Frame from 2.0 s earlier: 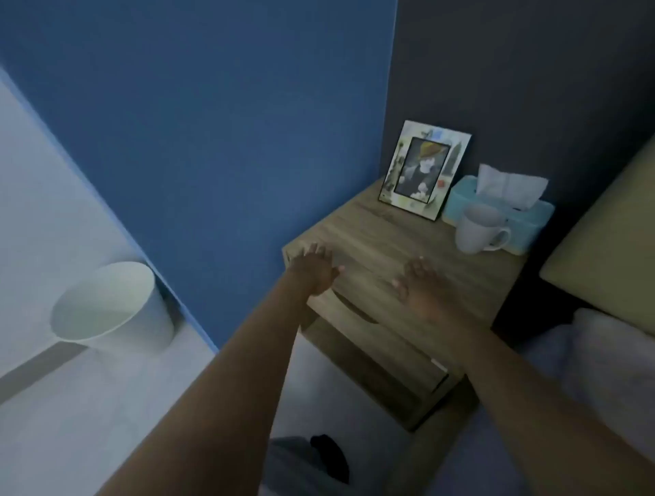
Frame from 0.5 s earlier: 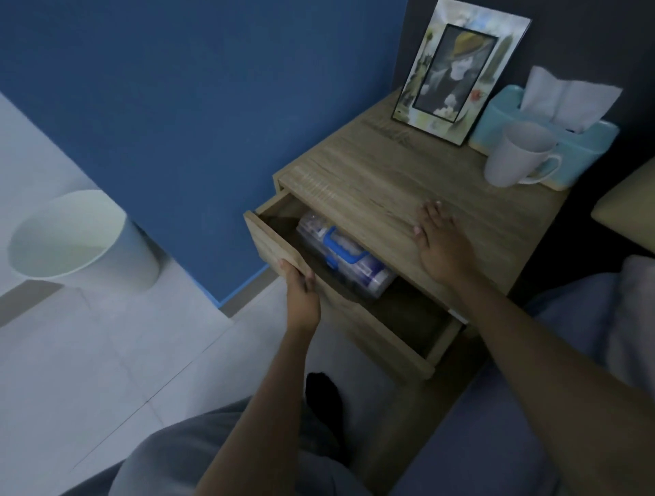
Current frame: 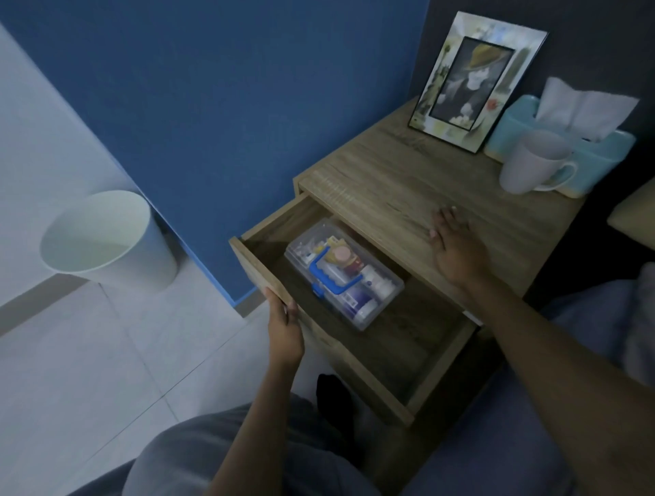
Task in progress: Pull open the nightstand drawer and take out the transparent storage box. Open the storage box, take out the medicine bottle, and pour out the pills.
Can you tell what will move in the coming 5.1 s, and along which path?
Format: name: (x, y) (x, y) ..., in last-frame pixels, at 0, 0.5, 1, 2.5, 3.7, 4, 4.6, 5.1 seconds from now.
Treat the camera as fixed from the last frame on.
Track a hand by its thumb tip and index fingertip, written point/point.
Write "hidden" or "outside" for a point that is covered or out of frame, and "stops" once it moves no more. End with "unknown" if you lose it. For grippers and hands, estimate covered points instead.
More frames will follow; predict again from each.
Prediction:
wooden nightstand drawer: (350, 307) (354, 239) stops
transparent storage box with blue handle: (343, 273) (343, 273) (345, 263) (387, 153) (430, 109) stops
left hand: (290, 296)/(270, 280) (298, 226)/(295, 228) (313, 223)/(310, 243) (317, 113)/(310, 162) (410, 144)/(417, 181) (407, 152)/(413, 191) (404, 155)/(415, 186) (403, 166)/(415, 175)
right hand: (436, 229)/(440, 210) (387, 293)/(390, 269) (386, 283)/(397, 278) (458, 149)/(435, 164) (458, 114)/(444, 135) stops

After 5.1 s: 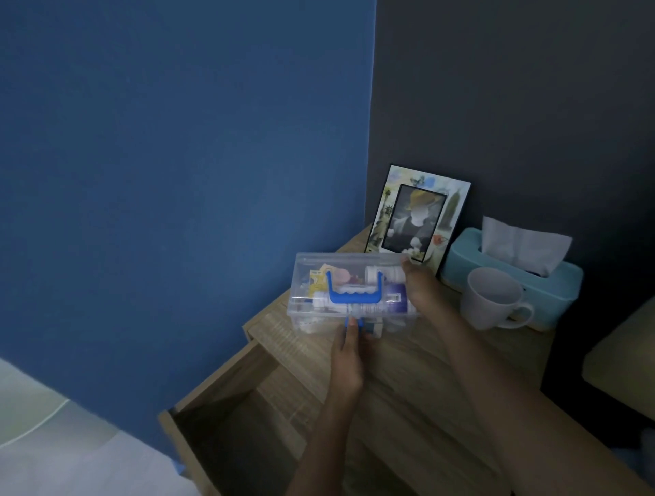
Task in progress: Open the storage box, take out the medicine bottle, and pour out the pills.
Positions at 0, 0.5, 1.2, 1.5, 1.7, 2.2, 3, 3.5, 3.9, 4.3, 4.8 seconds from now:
small round pink lid: (341, 275) (341, 275) (341, 275) (341, 275) (341, 275) (341, 275) (341, 275) (341, 273) (350, 270) (389, 388) (398, 410)
small clear pill jar: hidden hidden hidden hidden hidden hidden hidden hidden (350, 274) (396, 387) (405, 408)
left hand: (350, 318)/(367, 323) (336, 321)/(339, 326) (285, 305)/(290, 287) (284, 302)/(297, 288) (284, 306)/(286, 292) (283, 302)/(288, 290) (345, 271)/(333, 267) (348, 273)/(337, 276) (350, 267)/(347, 272) (387, 381)/(400, 374) (396, 403)/(413, 404)
right hand: (404, 254)/(393, 274) (405, 255)/(394, 273) (431, 276)/(396, 297) (446, 266)/(399, 274) (448, 250)/(410, 251) (406, 220)/(398, 224) (413, 285)/(401, 271) (419, 286)/(394, 294) (421, 291)/(412, 267) (398, 392)/(393, 366) (406, 411)/(401, 386)

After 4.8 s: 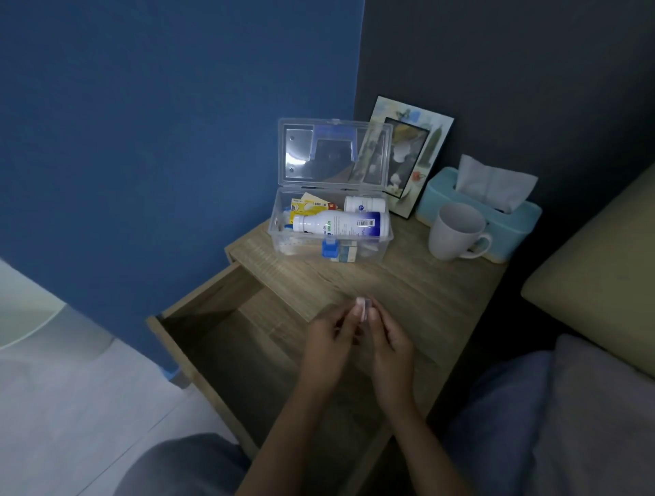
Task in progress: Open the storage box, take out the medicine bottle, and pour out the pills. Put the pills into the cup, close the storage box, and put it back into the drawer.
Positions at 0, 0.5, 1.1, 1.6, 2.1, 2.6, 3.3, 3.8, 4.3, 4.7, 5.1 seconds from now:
small round pink lid: (360, 309) (361, 316) (363, 318) (368, 314) (368, 316) (368, 318) (367, 314) (362, 315) (367, 331) stops
small clear pill jar: (367, 310) (366, 317) (368, 319) (375, 316) (374, 319) (374, 319) (377, 310) (394, 315) (393, 333) stops
left hand: (359, 305)/(374, 306) (356, 304)/(369, 322) (357, 308)/(361, 322) (366, 312)/(371, 300) (369, 308)/(375, 317) (371, 294)/(364, 314) (364, 313)/(367, 308) (364, 326)/(362, 303) (366, 340)/(369, 312) (371, 343)/(371, 308) (350, 320)/(350, 287)
right hand: (368, 313)/(366, 293) (370, 317)/(364, 300) (372, 319)/(363, 303) (379, 315)/(379, 294) (377, 316)/(372, 301) (376, 318)/(374, 299) (375, 316)/(378, 297) (391, 322)/(393, 307) (391, 343)/(393, 315) (390, 342)/(394, 313) (426, 302)/(437, 282)

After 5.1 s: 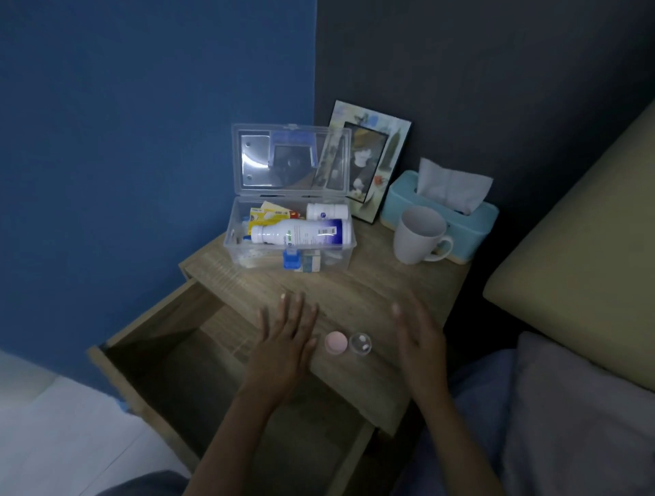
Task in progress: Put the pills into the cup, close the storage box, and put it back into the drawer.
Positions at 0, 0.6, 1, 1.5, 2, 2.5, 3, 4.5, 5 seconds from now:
white mug: (420, 235) (418, 235) (417, 235) (403, 279) (401, 292) stops
left hand: (315, 334)/(315, 298) (316, 335)/(312, 303) (316, 336)/(312, 302) (315, 335)/(312, 300) (316, 335)/(312, 300) (273, 281)/(249, 249) (250, 244)/(225, 228) (265, 248)/(265, 256) (297, 263)/(303, 284)
right hand: (392, 310)/(402, 288) (456, 222)/(451, 233) (453, 228)/(431, 247) (444, 285)/(428, 295) (442, 291)/(426, 308) (418, 189)/(404, 206) (346, 130)/(347, 161) (343, 221)/(350, 207) (343, 224)/(348, 207)

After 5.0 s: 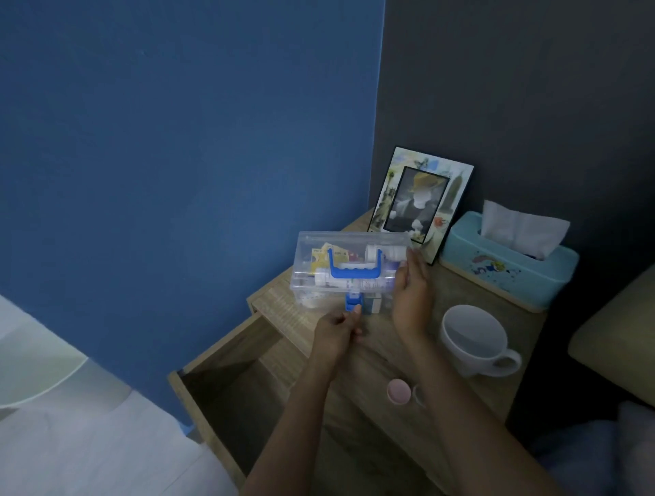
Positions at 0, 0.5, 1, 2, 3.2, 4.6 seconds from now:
wooden nightstand drawer: (300, 430) (300, 430) (300, 430) (300, 430) (300, 430) (323, 406)
transparent storage box with blue handle: (351, 271) (351, 270) (353, 268) (311, 290) (289, 413) (307, 377)
left hand: (358, 304)/(364, 326) (354, 282)/(361, 311) (323, 240)/(320, 271) (265, 233)/(264, 257) (266, 352)/(269, 360) (251, 331)/(248, 319)
right hand: (404, 266)/(409, 250) (405, 266)/(409, 250) (407, 252)/(414, 242) (384, 267)/(370, 281) (340, 431)/(339, 428) (312, 383)/(342, 348)

